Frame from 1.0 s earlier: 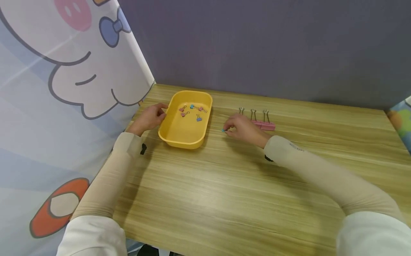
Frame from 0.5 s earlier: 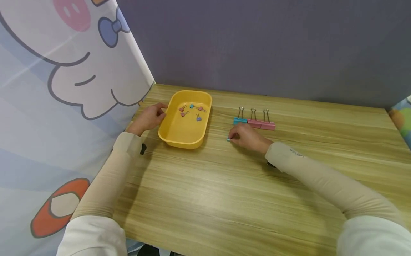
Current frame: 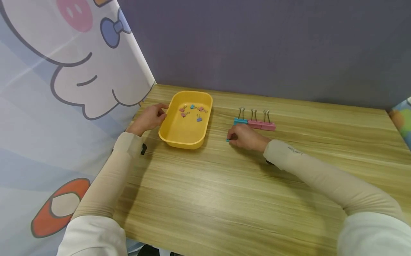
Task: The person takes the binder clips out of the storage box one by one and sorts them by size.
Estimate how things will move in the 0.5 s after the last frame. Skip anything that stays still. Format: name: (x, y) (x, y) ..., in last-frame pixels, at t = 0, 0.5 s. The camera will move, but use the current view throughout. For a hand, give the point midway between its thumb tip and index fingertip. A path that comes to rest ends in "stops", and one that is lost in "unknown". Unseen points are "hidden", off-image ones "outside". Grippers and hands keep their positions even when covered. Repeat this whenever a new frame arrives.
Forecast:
right hand: (229, 143) (224, 125)

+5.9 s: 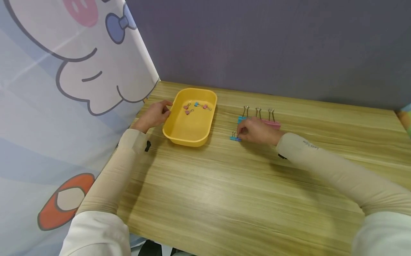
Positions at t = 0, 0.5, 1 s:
right hand: (240, 138) (229, 122) (207, 109)

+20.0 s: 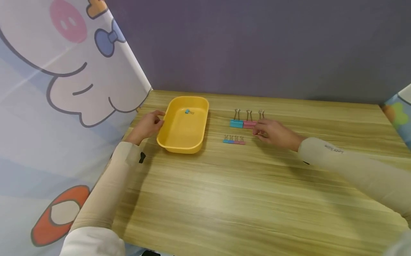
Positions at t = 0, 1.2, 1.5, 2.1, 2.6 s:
small pink binder clip: (255, 135) (248, 142) stops
right hand: (257, 137) (249, 139) (244, 132) (213, 118) (195, 109)

